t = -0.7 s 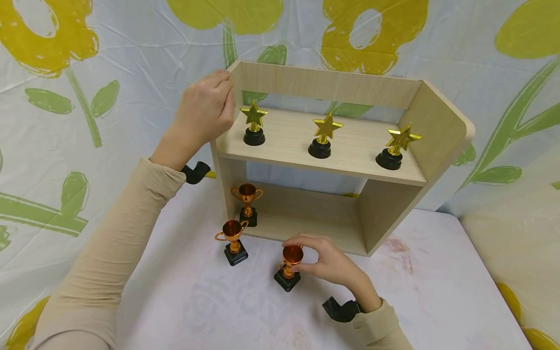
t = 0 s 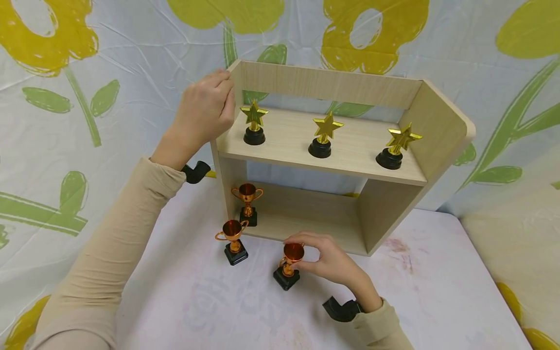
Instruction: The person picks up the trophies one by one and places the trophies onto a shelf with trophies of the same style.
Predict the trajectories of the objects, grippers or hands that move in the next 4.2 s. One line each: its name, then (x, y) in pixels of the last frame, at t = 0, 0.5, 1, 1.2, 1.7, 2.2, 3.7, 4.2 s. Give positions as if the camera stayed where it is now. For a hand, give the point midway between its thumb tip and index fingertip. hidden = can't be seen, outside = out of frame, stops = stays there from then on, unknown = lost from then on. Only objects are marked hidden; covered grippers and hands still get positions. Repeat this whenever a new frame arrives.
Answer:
bronze cup trophy with black base: (290, 266) (290, 261) (292, 253) (293, 251) (296, 243) (300, 240) (303, 230) (303, 227)
right hand: (296, 256) (299, 248) (302, 242) (304, 239) (307, 232) (310, 227) (313, 216) (313, 212)

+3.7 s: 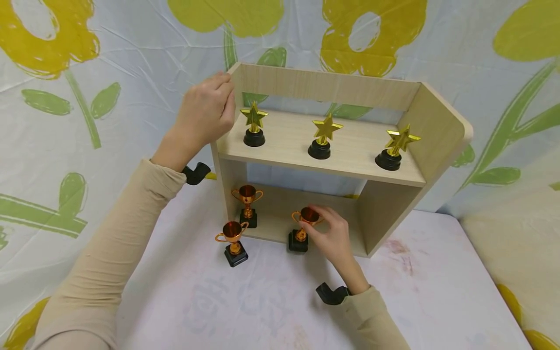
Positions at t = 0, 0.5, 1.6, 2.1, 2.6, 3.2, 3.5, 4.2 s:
bronze cup trophy with black base: (303, 230) (303, 228) (300, 222) (299, 218) stops
right hand: (313, 216) (312, 213) (309, 207) (307, 203) (308, 201) (308, 200) (308, 200) (312, 197)

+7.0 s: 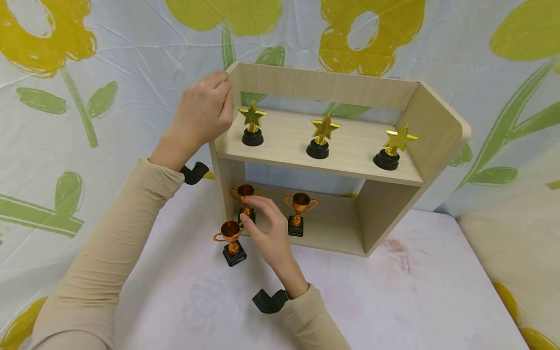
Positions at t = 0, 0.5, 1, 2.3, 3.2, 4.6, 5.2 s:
bronze cup trophy with black base: (232, 243) (232, 243) (232, 243) (233, 243) (238, 239) (250, 231) (252, 231)
right hand: (252, 209) (241, 221) (235, 228) (237, 230) (241, 226) (255, 218) (257, 217)

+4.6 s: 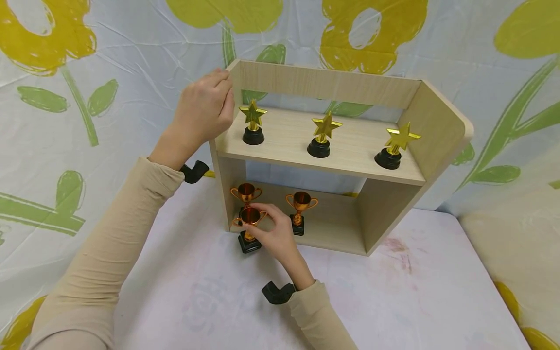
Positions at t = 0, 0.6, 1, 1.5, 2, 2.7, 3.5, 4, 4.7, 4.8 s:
bronze cup trophy with black base: (250, 230) (252, 230) (254, 228) (256, 227) (261, 224) (269, 220) (275, 218) (276, 218) (281, 216) (282, 216)
right hand: (256, 217) (257, 216) (259, 215) (263, 213) (269, 210) (278, 206) (284, 204) (286, 204) (291, 201) (291, 201)

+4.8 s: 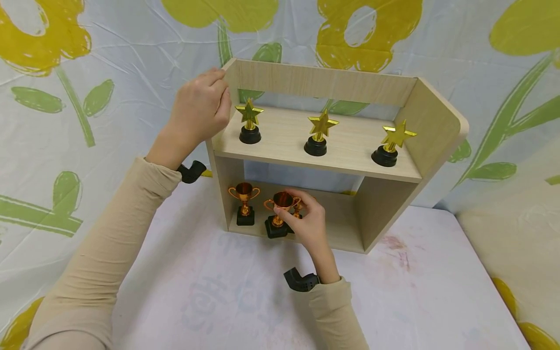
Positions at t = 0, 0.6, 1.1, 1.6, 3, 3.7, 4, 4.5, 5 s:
bronze cup trophy with black base: (279, 215) (282, 214) (285, 213) (289, 212) (301, 214) (316, 215) (321, 216) (327, 216) (333, 218)
right hand: (289, 200) (292, 200) (297, 198) (301, 198) (314, 198) (330, 200) (334, 200) (341, 201) (347, 203)

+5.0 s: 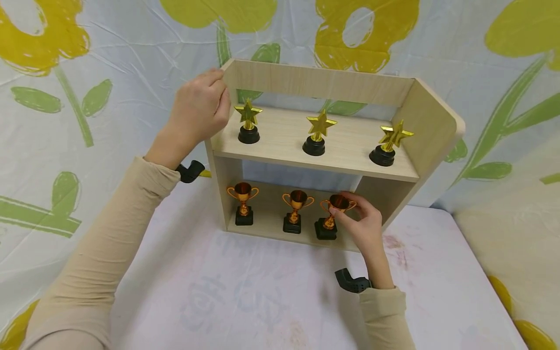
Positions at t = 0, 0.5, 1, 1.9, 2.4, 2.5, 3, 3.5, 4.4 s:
bronze cup trophy with black base: (332, 218) (335, 218) (336, 220) (330, 223) (338, 221) (339, 220) (345, 222) stops
right hand: (345, 203) (349, 202) (350, 204) (343, 208) (352, 205) (353, 205) (357, 204) (358, 206) (361, 207)

